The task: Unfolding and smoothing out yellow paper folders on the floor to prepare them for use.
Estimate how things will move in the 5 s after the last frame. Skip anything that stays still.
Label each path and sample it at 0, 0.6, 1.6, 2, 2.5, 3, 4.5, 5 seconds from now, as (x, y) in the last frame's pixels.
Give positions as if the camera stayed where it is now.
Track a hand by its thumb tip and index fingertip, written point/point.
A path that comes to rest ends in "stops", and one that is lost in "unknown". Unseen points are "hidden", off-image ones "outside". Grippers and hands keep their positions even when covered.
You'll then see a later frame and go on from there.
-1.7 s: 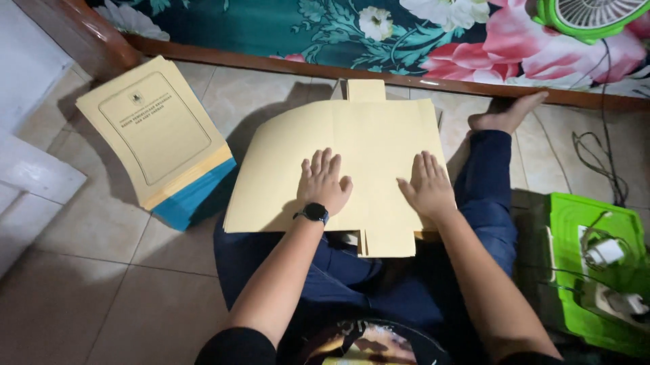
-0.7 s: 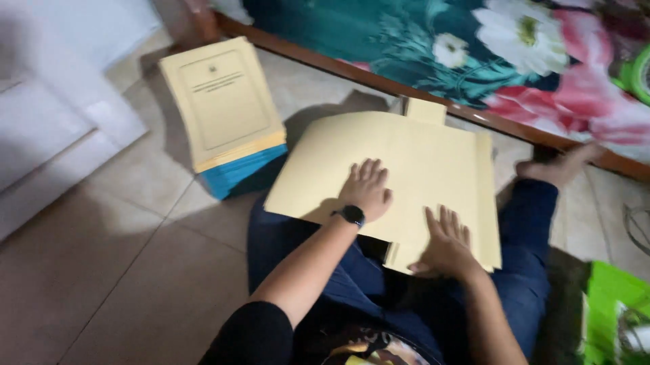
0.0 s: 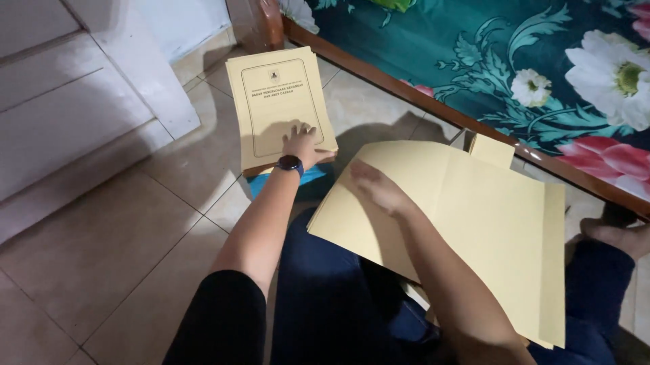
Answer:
yellow paper folder: (280, 105) (293, 110) (461, 200) (446, 206) (458, 207) (455, 208) (457, 210) (446, 209)
left hand: (333, 153)/(313, 130) (326, 135)/(326, 138) (354, 204)/(354, 216) (368, 211)/(368, 187) (461, 231)/(456, 206) (463, 234)/(455, 208) (459, 232)/(452, 208) (457, 233)/(450, 209)
right hand: (351, 176)/(352, 163) (340, 140)/(341, 143) (524, 295)/(560, 277) (525, 296)/(549, 281) (549, 297)/(556, 288) (521, 260)/(543, 242) (457, 310)/(491, 252) (525, 287)/(531, 262)

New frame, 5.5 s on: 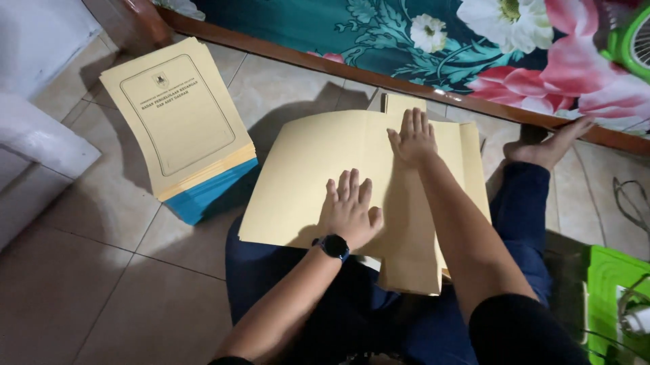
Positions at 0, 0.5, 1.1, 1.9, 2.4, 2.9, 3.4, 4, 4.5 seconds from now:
yellow paper folder: (371, 180) (371, 179) (379, 181) (387, 189) (384, 190) (378, 190) (365, 206) stops
yellow paper folder: (176, 113) (176, 113) (176, 113) (176, 113) (176, 113) (176, 113) (176, 113) (166, 121) (226, 143)
left hand: (377, 209)/(366, 183) (366, 204)/(364, 183) (379, 202)/(368, 178) (383, 206)/(370, 181) (379, 205)/(368, 181) (380, 206)/(369, 183) (266, 188)/(265, 184) (242, 150)/(228, 140) (267, 148)/(267, 145)
right hand: (390, 128)/(410, 113) (384, 118)/(408, 105) (432, 206)/(457, 181) (426, 254)/(463, 209) (387, 274)/(418, 212) (383, 272)/(417, 213) (395, 263)/(418, 209) (336, 219)/(348, 193) (334, 216)/(348, 192)

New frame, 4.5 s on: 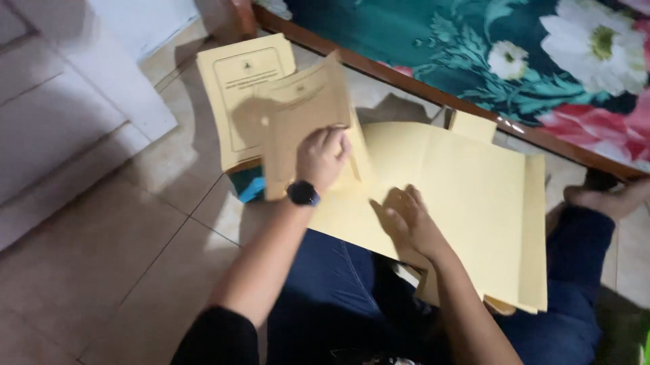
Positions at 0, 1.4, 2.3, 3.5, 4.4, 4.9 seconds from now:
yellow paper folder: (310, 127) (428, 180) (430, 185) (416, 186) (427, 191) (422, 196)
left hand: (344, 136)/(344, 134) (314, 194)/(313, 198) (436, 203)/(436, 183) (429, 205)/(425, 186) (434, 204)/(435, 191) (454, 349)/(471, 319)
right hand: (389, 212)/(403, 194) (525, 254)/(516, 239) (513, 264)/(515, 254) (488, 166)/(514, 153) (429, 289)/(456, 224) (428, 286)/(452, 224)

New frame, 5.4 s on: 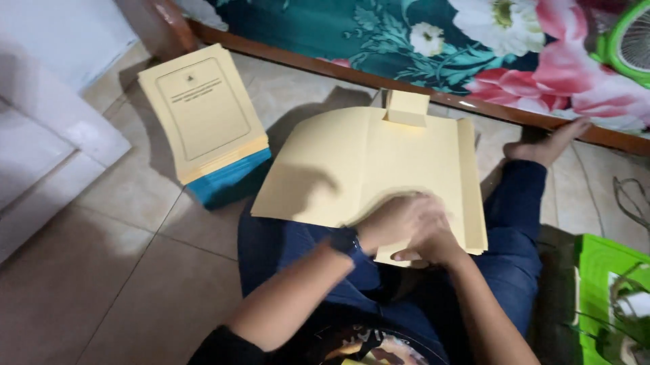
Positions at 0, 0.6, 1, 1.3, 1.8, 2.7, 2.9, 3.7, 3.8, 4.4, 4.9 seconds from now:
yellow paper folder: (371, 173) (356, 156) (352, 149) (356, 149) (365, 161) (350, 172) stops
yellow paper folder: (202, 108) (202, 108) (202, 108) (202, 108) (202, 108) (202, 108) (202, 108) (196, 111) (199, 110) (330, 124) (396, 171)
left hand: (437, 234)/(447, 227) (365, 183)/(365, 166) (365, 187)/(365, 168) (366, 186)/(365, 169) (367, 182)/(364, 166) (361, 182)/(358, 166) (355, 185)/(355, 167) (237, 154)/(233, 148) (233, 155)/(230, 149) (346, 176)/(351, 167) (404, 240)/(405, 217)
right hand: (398, 257)/(408, 200) (382, 165)/(394, 138) (382, 118)/(397, 101) (370, 125)/(385, 106) (429, 177)/(451, 158) (407, 202)/(429, 172) (395, 247)/(415, 198) (345, 206)/(361, 182) (348, 202)/(363, 182) (417, 172)/(396, 169) (458, 194)/(433, 189)

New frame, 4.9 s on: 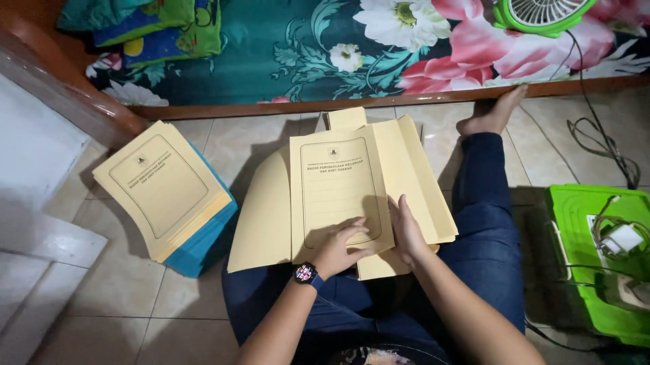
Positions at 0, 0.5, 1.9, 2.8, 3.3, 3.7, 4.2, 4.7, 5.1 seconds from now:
yellow paper folder: (340, 193) (334, 189) (321, 195) (323, 193) (320, 193) (312, 194) (310, 198) stops
left hand: (372, 254)/(367, 231) (371, 251)/(359, 224) (328, 210)/(325, 191) (329, 210)/(325, 195) (324, 210)/(322, 197) (325, 207)/(322, 194) (323, 209)/(321, 195) (326, 211)/(323, 198) (327, 214)/(323, 198)
right hand: (407, 193)/(389, 194) (398, 193)/(373, 185) (420, 217)/(425, 191) (428, 212)/(422, 192) (381, 150)/(389, 130) (386, 200)/(382, 165) (362, 275)/(354, 209) (337, 164)/(351, 141) (324, 144)/(339, 124)

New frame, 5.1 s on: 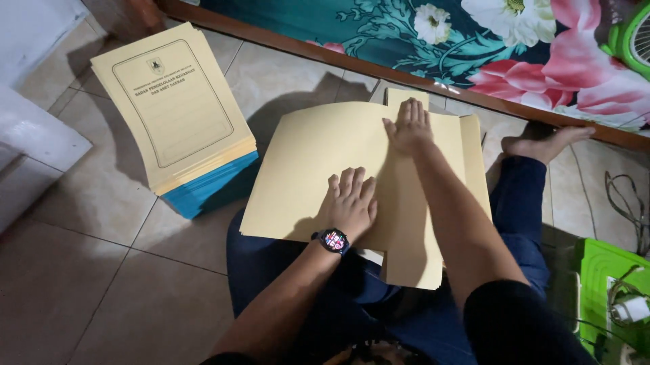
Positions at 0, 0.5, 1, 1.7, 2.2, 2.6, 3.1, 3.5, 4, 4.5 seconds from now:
yellow paper folder: (366, 176) (368, 181) (368, 206) stops
yellow paper folder: (173, 104) (173, 104) (173, 104) (173, 104) (173, 104) (173, 104) (173, 104) (181, 106) (207, 124) (428, 178)
left hand: (374, 200)/(371, 180) (373, 197)/(364, 174) (369, 198)/(361, 174) (240, 149)/(218, 130) (239, 146)/(221, 135) (236, 147)/(218, 125) (232, 149)/(220, 129) (233, 148)/(222, 126) (259, 141)/(257, 141) (428, 246)/(433, 238)
right hand: (383, 119)/(404, 101) (431, 148)/(455, 131) (416, 245)/(451, 208) (376, 238)/(408, 193) (379, 235)/(410, 192) (377, 235)/(408, 191) (378, 236)/(409, 192) (379, 234)/(410, 192) (392, 226)/(409, 191) (469, 198)/(437, 199)

